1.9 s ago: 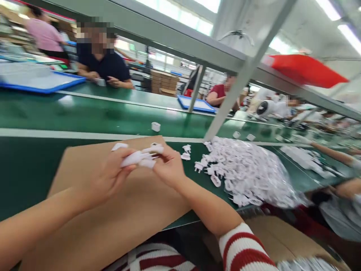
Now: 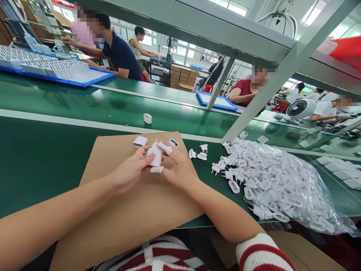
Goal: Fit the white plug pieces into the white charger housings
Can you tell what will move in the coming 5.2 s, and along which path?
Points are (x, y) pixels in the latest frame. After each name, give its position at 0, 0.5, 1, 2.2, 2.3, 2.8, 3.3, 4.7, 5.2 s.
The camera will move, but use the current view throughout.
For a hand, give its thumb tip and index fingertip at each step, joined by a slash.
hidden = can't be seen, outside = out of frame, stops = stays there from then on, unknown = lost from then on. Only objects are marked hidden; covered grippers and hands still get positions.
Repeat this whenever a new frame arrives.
white charger housing: (155, 156) (116, 113) (82, 116) (82, 116) (82, 116) (82, 116) (82, 116) hidden hidden
white charger housing: (148, 118) (148, 118) hidden (143, 163) (135, 163) (132, 166) (125, 166) hidden hidden
white two-pin plug piece: (158, 147) (114, 108) (79, 111) (79, 111) (79, 111) (79, 111) (79, 111) hidden hidden
white two-pin plug piece: hidden (190, 152) (180, 138) (155, 156) (152, 159) (154, 158) (146, 164) hidden hidden
left hand: (155, 150)/(157, 147) (123, 115)/(112, 114) unknown
right hand: (158, 166)/(158, 144) (193, 154)/(189, 151) (181, 142)/(181, 135) (158, 160)/(160, 153) (156, 163)/(159, 156) (160, 159)/(159, 154) (166, 165)/(156, 165) unknown

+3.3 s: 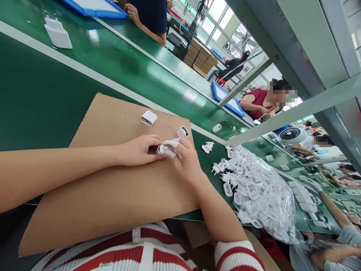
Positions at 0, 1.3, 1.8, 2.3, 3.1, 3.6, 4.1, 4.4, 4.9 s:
white charger housing: (162, 150) hidden hidden (124, 59) stops
white charger housing: (183, 132) (183, 132) (183, 132) (185, 130) (171, 149) (172, 150) (177, 140) (156, 85) hidden
white charger housing: hidden (188, 107) (188, 107) (188, 107) (188, 107) (188, 107) (188, 107) (188, 107) (150, 90)
white two-pin plug piece: (168, 148) hidden hidden (124, 48) stops
white two-pin plug piece: hidden hidden hidden (220, 140) (182, 147) (178, 149) (183, 137) (158, 79) hidden
white two-pin plug piece: hidden hidden hidden hidden (209, 145) (209, 145) (209, 145) (205, 143) (201, 134)

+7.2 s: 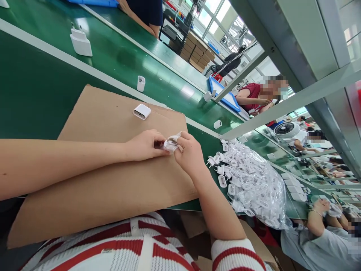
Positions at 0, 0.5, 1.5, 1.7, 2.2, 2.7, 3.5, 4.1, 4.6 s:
white charger housing: (168, 146) (166, 146) (172, 149) (178, 145) (165, 87) (132, 74) stops
white charger housing: (218, 124) (218, 124) (218, 124) (218, 124) (218, 124) (201, 104) (179, 140) (163, 140) (162, 141)
white two-pin plug piece: (172, 142) (171, 143) (174, 142) (178, 139) (166, 82) (132, 66) stops
white two-pin plug piece: hidden hidden hidden hidden (217, 151) (194, 142) (193, 143) (166, 138) (166, 139)
left hand: (170, 153)/(164, 151) (171, 152)/(162, 151) (173, 154)/(168, 147) (176, 145)/(173, 135) (171, 94)/(157, 86) (192, 111)/(190, 98) (173, 154)/(175, 136) (172, 152)/(167, 148) (172, 152)/(167, 148)
right hand: (178, 148)/(174, 151) (177, 147)/(173, 149) (171, 145)/(169, 139) (178, 145)/(184, 132) (209, 153)/(208, 151) (185, 145)/(190, 143) (187, 146)/(190, 137) (175, 144)/(173, 139) (180, 146)/(174, 139)

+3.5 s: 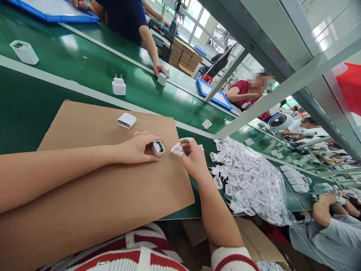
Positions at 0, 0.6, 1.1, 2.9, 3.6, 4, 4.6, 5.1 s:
white charger housing: (159, 148) (142, 150) (139, 152) hidden (139, 93) stops
white charger housing: (207, 123) (207, 123) (207, 123) (207, 123) (183, 130) (163, 135) (168, 151) (163, 151)
white two-pin plug piece: (177, 149) (144, 148) (145, 149) hidden (140, 86) stops
white two-pin plug piece: (200, 149) (200, 149) (200, 149) (199, 146) (185, 136) (185, 138) (165, 147) (168, 148)
left hand: (161, 162)/(163, 143) (161, 159)/(156, 156) (161, 160)/(156, 156) (170, 103)/(158, 79) unknown
right hand: (176, 152)/(178, 141) (161, 151)/(160, 146) (168, 153)/(162, 146) (198, 152)/(198, 144) (188, 140)/(186, 134) (184, 140)/(184, 135) (172, 150)/(166, 145) (169, 147)/(169, 142)

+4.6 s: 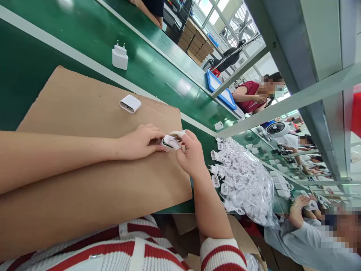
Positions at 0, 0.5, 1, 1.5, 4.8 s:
white charger housing: (168, 142) (165, 144) (160, 144) (159, 147) (98, 29)
white two-pin plug piece: (171, 139) (175, 141) (166, 141) (167, 143) (96, 14)
left hand: (167, 148)/(167, 144) (167, 155)/(166, 140) (165, 151)/(164, 150) (167, 152)/(162, 151) (10, 19)/outside
right hand: (178, 144)/(171, 137) (176, 141)/(176, 135) (177, 149)/(167, 142) (175, 149)/(166, 146) (140, 155)/(153, 141)

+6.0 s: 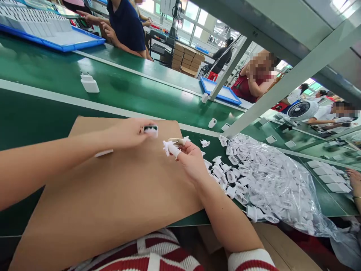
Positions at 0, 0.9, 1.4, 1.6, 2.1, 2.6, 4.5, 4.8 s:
white charger housing: (150, 131) (130, 164) (136, 148) (142, 112) (124, 100) (60, 83) stops
white charger housing: (130, 131) (130, 131) (130, 131) (130, 131) (130, 131) (145, 146) (130, 98) (128, 96)
white two-pin plug piece: (168, 148) (127, 162) (141, 142) (145, 106) (124, 95) (54, 74) stops
white two-pin plug piece: hidden hidden hidden hidden (176, 142) (164, 150) (130, 92) hidden
left hand: (151, 135)/(155, 126) (157, 166)/(156, 165) (155, 145)/(156, 138) (150, 118)/(147, 109) (142, 109)/(130, 96) (148, 150)/(152, 142) (142, 103)/(135, 101) (146, 99)/(132, 98)
right hand: (167, 147)/(167, 141) (164, 161)/(155, 160) (180, 147)/(179, 133) (188, 146)/(187, 136) (180, 147)/(174, 138) (166, 154)/(167, 145) (196, 157)/(191, 151) (195, 153)/(190, 149)

